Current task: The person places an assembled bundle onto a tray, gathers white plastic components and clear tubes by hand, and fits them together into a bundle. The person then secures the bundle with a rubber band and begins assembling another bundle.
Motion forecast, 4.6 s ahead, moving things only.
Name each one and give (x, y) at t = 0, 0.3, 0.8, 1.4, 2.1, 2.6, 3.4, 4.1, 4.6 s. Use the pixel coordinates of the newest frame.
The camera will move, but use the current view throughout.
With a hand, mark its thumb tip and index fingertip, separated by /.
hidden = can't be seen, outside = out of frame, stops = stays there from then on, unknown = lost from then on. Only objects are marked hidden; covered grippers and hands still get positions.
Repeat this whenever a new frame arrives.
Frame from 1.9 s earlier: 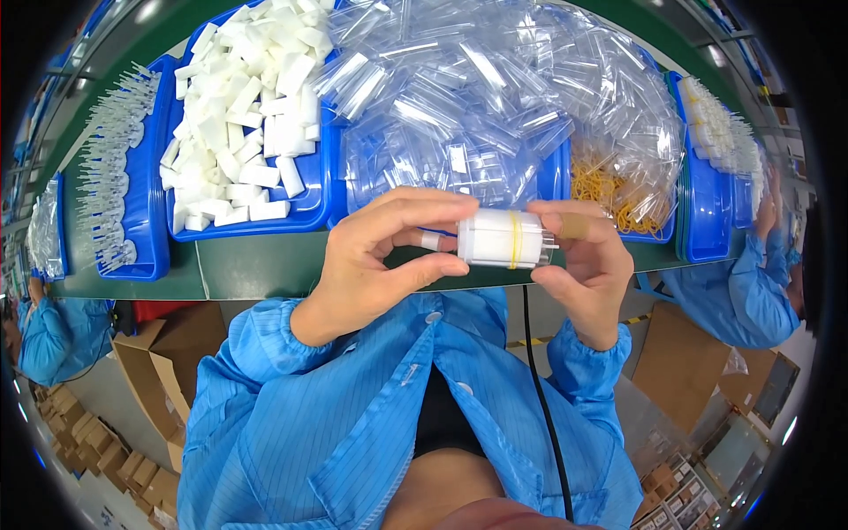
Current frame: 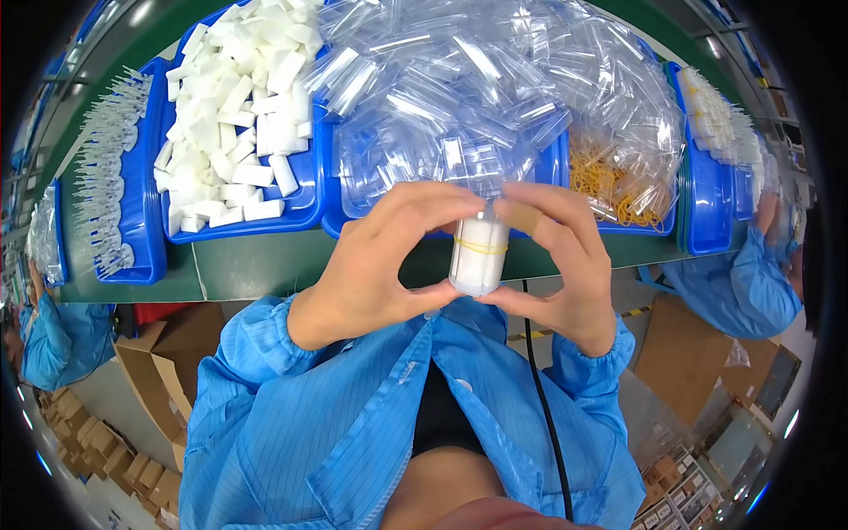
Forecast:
white bundle with yellow rubber band: (480, 252) (487, 250) (480, 258) (483, 247) (483, 257) (485, 256) (488, 260) (487, 253) (637, 215)
left hand: (455, 278)/(475, 201) (461, 286)/(482, 200) (454, 290)/(479, 213) (460, 285)/(492, 193) (464, 303)/(486, 208) (457, 288)/(484, 215) (463, 299)/(477, 217) (461, 289)/(480, 221) (439, 277)/(441, 204)
right hand: (484, 287)/(501, 203) (484, 288)/(513, 203) (486, 285)/(499, 209) (483, 290)/(506, 201) (482, 283)/(507, 215) (480, 297)/(508, 210) (482, 294)/(500, 213) (487, 302)/(521, 188) (597, 238)/(625, 169)

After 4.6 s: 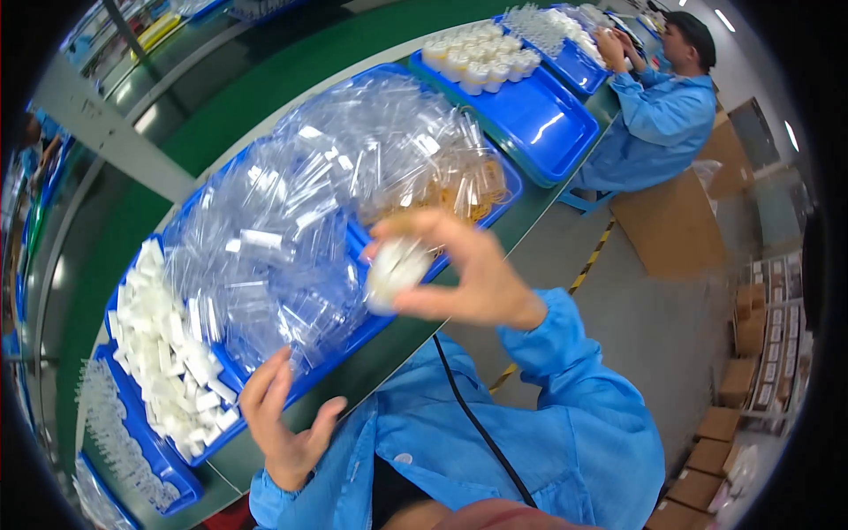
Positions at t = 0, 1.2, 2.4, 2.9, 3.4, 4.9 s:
white bundle with yellow rubber band: (399, 272) (540, 74) (542, 73) (542, 73) hidden hidden
left hand: (346, 401)/(291, 368) (257, 375)/(245, 354) (271, 388)/(258, 378) (296, 437)/(310, 443) (168, 437)/(160, 435) (186, 419)/(172, 427)
right hand: (408, 301)/(391, 229) (533, 73)/(549, 63) (494, 105)/(499, 105) (434, 262)/(423, 257) (459, 297)/(452, 290) (180, 378)/(153, 347)

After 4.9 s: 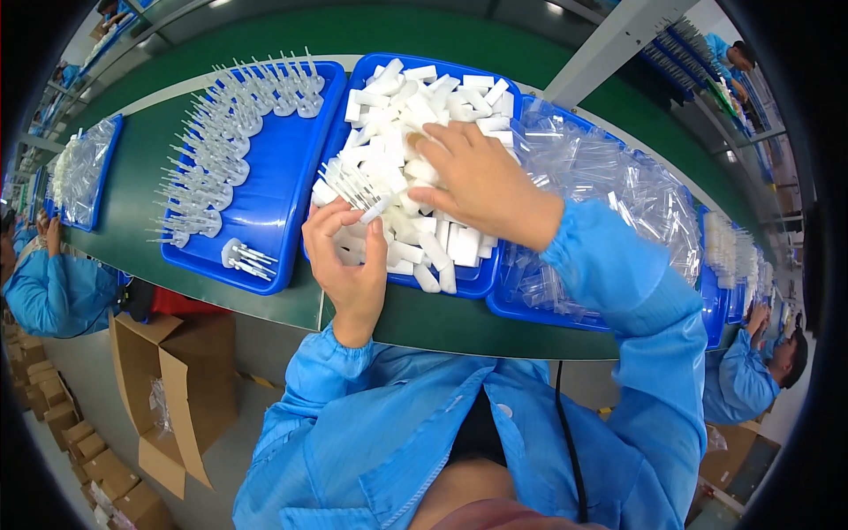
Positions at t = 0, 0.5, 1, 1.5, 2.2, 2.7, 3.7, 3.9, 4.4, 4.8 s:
pronged plastic holder for white pieces: (360, 196) (360, 213) (362, 223) (469, 294) (524, 294) (465, 259) (507, 275) (510, 278) (511, 267) (509, 281)
white foam piece: hidden hidden hidden (557, 257) (556, 289) (472, 257) (511, 279) (515, 280) hidden hidden
white foam piece: hidden hidden hidden hidden hidden hidden (526, 188) (533, 230) (523, 251) (511, 287)
left hand: (374, 221)/(355, 213) (376, 235)/(358, 227) (381, 243)/(364, 237) (457, 303)/(464, 297) (508, 314)/(531, 300) (455, 284)/(462, 276) (471, 298)/(487, 289) (482, 300)/(500, 288) (483, 287)/(506, 278) (485, 289)/(492, 275)
right hand: (419, 189)/(421, 137) (400, 69)/(377, 65) (456, 141)/(437, 116) (564, 257)/(557, 222) (576, 280)/(563, 261) (547, 208)/(533, 190) (545, 173)/(520, 153) (551, 211)/(530, 192) (540, 246)/(529, 223) (522, 295)/(533, 267)

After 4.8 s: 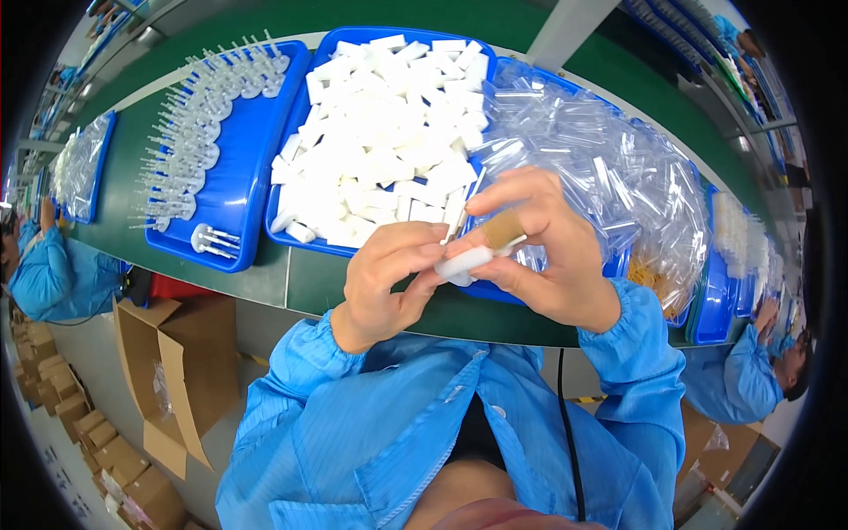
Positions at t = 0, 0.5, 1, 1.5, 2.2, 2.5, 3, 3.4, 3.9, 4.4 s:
pronged plastic holder for white pieces: (461, 254) (345, 197) (398, 207) (460, 212) (490, 234) (460, 240) (337, 207) (393, 213) (460, 226) (443, 216)
white foam piece: hidden hidden (417, 194) (512, 203) (506, 222) (467, 230) hidden hidden hidden hidden
white foam piece: hidden hidden hidden hidden hidden hidden hidden (456, 195) (488, 189) (451, 220)
left hand: (444, 263)/(439, 246) (357, 222)/(339, 207) (403, 229)/(398, 214) (448, 249)/(466, 234) (464, 274)/(493, 256) (446, 253)/(439, 231) (330, 231)/(316, 215) (385, 235)/(389, 221) (434, 274)/(464, 257) (427, 251)/(436, 245)
right hand: (474, 270)/(483, 237) (375, 146)/(366, 123) (436, 200)/(418, 170) (534, 195)/(508, 180) (538, 220)/(529, 203) (486, 232)/(483, 197) (423, 268)/(406, 239) (474, 188)/(463, 176) (505, 179)/(503, 160) (470, 230)/(466, 203)

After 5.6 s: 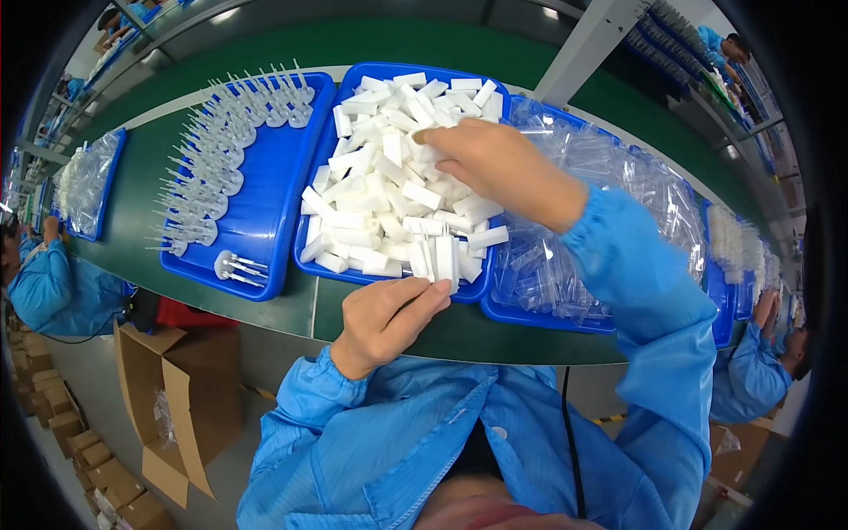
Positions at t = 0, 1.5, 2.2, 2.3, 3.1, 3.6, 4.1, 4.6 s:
pronged plastic holder for white pieces: (436, 261) (518, 291) (515, 306) (517, 309) (550, 273) (546, 276) (538, 274) (560, 293)
white foam piece: hidden (555, 253) (555, 273) (558, 275) (553, 278) hidden hidden hidden
left hand: (442, 297)/(446, 284) (497, 329)/(530, 319) (496, 343)/(526, 336) (498, 345)/(528, 338) (512, 307)/(509, 270) (519, 314)/(507, 263) (517, 311)/(513, 262) (546, 318)/(558, 284)
right hand: (449, 165)/(430, 148) (571, 251)/(551, 228) (570, 269)/(550, 249) (573, 271)/(554, 253) (580, 286)/(572, 261) (573, 294)/(576, 276) (546, 315)/(553, 288) (558, 340)/(574, 313)

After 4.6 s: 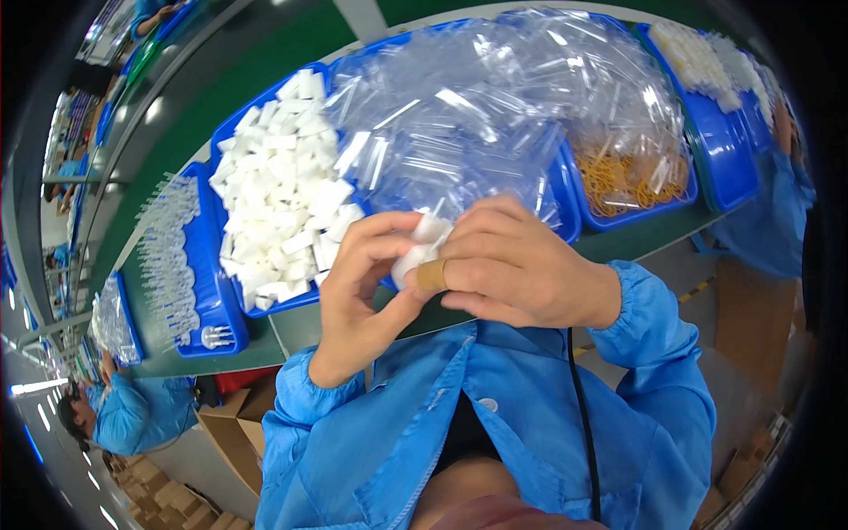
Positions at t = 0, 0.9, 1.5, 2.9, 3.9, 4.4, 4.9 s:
pronged plastic holder for white pieces: (424, 252) (478, 248) (471, 245) (510, 238) (492, 244) (497, 222) (482, 225)
clear plastic tube: hidden hidden hidden (550, 215) (509, 247) hidden hidden
left hand: (428, 283)/(418, 243) (478, 275)/(476, 245) (481, 264)/(472, 239) (495, 277)/(494, 238) (490, 273)/(483, 240) (474, 240)/(486, 205) (482, 250)/(479, 221)
right hand: (458, 301)/(428, 277) (556, 214)/(557, 175) (509, 234)/(529, 197) (548, 210)/(556, 182) (544, 244)/(548, 205) (494, 254)/(503, 185) (528, 259)/(531, 187)

